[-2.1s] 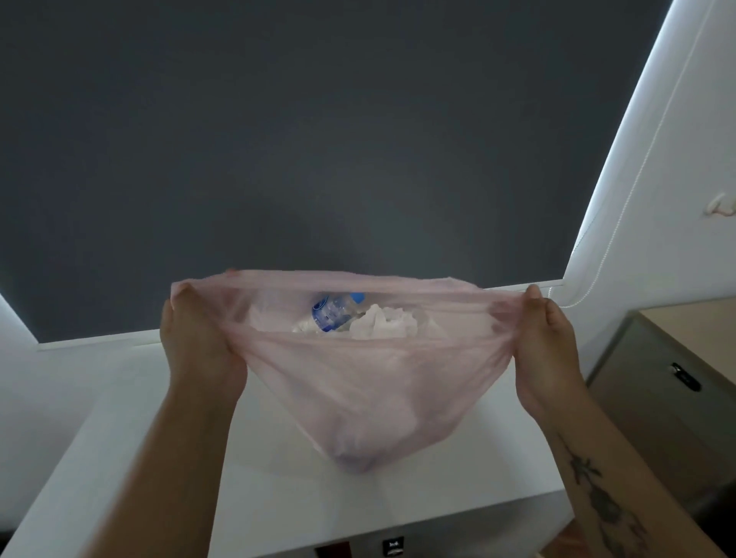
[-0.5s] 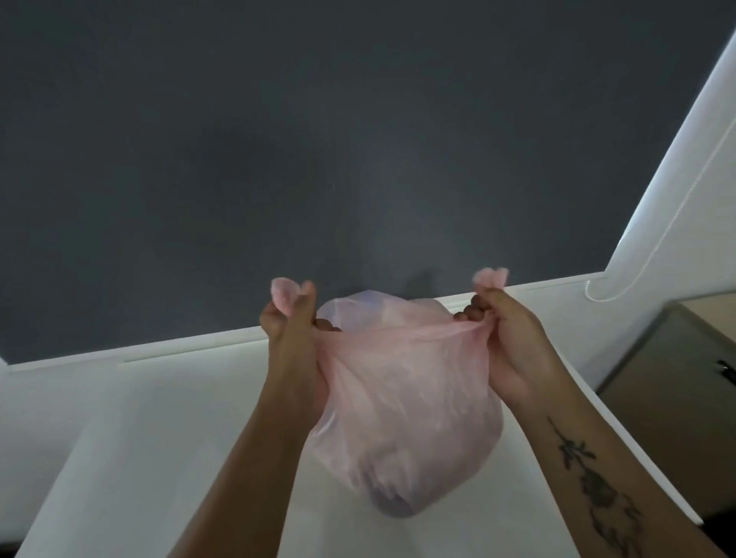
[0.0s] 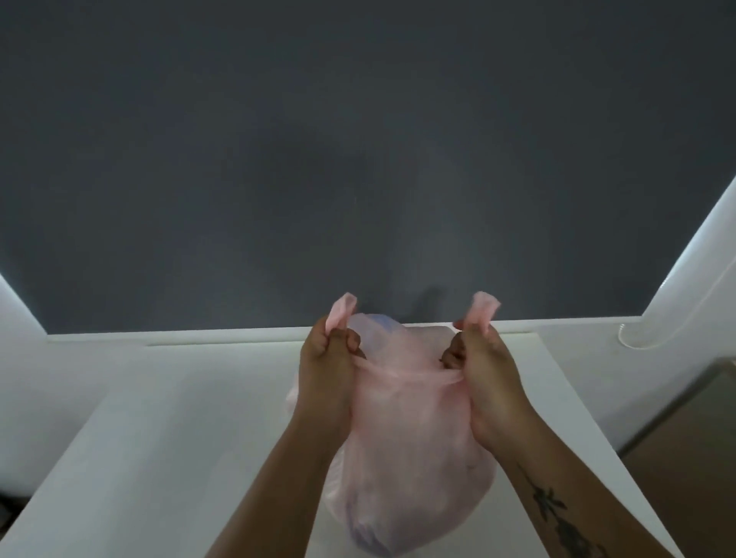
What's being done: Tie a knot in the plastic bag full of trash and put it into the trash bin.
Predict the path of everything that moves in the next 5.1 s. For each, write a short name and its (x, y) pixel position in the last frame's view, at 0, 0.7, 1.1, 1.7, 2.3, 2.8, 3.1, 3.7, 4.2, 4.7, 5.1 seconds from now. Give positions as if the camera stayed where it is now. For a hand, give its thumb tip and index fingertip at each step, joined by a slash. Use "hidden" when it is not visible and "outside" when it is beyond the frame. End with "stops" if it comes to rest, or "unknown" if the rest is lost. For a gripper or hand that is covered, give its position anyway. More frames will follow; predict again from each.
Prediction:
left hand: (344, 307)/(358, 314) (321, 307)/(349, 322) (316, 299)/(360, 323) (335, 339)/(363, 336) (352, 337)/(371, 340) unknown
right hand: (469, 308)/(450, 337) (469, 316)/(464, 326) (471, 308)/(454, 322) (466, 315)/(437, 331) (442, 327)/(426, 332) (438, 342)/(428, 347) (442, 337)/(428, 333) (462, 310)/(426, 326) (443, 326)/(445, 348) (444, 312)/(426, 330) (455, 316)/(429, 337)

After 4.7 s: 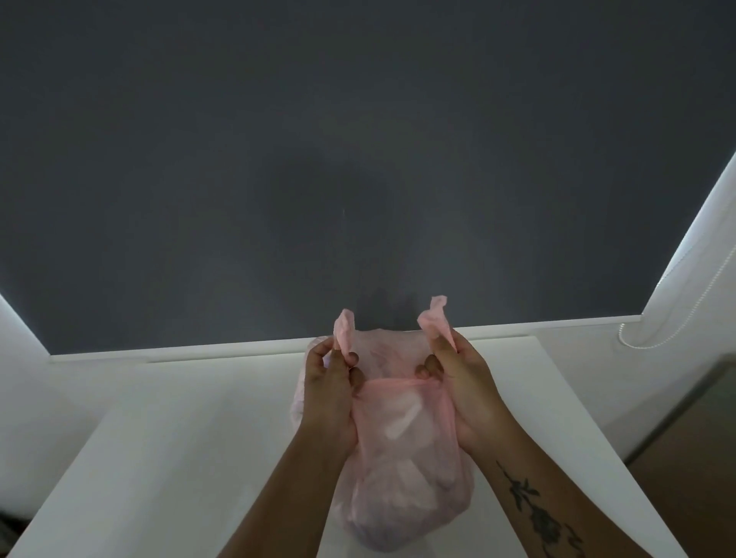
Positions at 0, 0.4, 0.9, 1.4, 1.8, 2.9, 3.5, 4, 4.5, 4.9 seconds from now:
left hand: (343, 349)/(351, 345) (357, 342)/(371, 363) (382, 348)/(377, 339) (384, 339)/(394, 341) (386, 346)/(385, 356) (371, 338)/(378, 355) (388, 346)/(397, 348) (386, 348)/(378, 362) (378, 341)/(379, 353) (380, 341)/(379, 353)
right hand: (432, 319)/(416, 337) (445, 322)/(421, 344) (415, 337)/(411, 340) (406, 346)/(401, 348) (412, 340)/(412, 324) (430, 330)/(421, 338) (427, 342)/(418, 333) (417, 361)/(403, 339) (403, 360)/(406, 346) (406, 362)/(410, 349)

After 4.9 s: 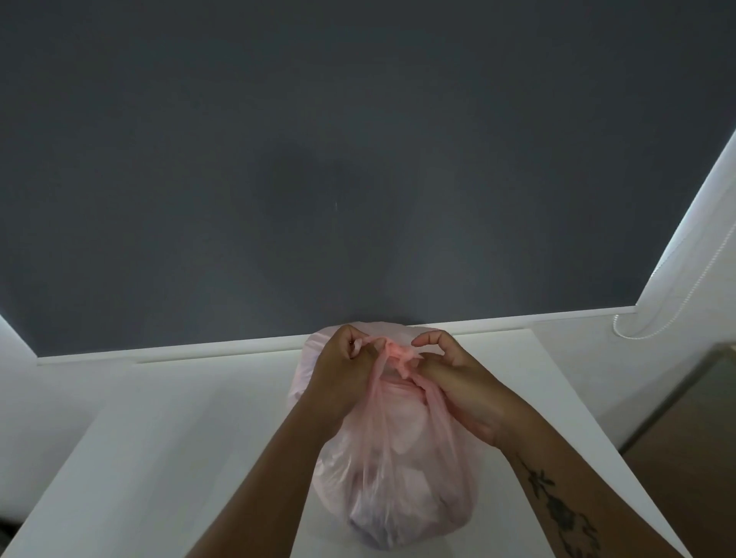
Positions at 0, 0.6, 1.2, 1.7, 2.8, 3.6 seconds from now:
pink plastic trash bag: (389, 435) (390, 435) (390, 434) (387, 429) (371, 417) (410, 427)
left hand: (375, 336)/(374, 349) (379, 335)/(372, 350) (378, 338)/(376, 353) (354, 325)/(366, 344) (244, 341)/(255, 332) (349, 371)/(355, 371)
right hand: (402, 358)/(405, 344) (388, 382)/(380, 355) (401, 360)/(394, 360) (427, 338)/(414, 337) (434, 340)/(448, 315) (467, 393)/(483, 369)

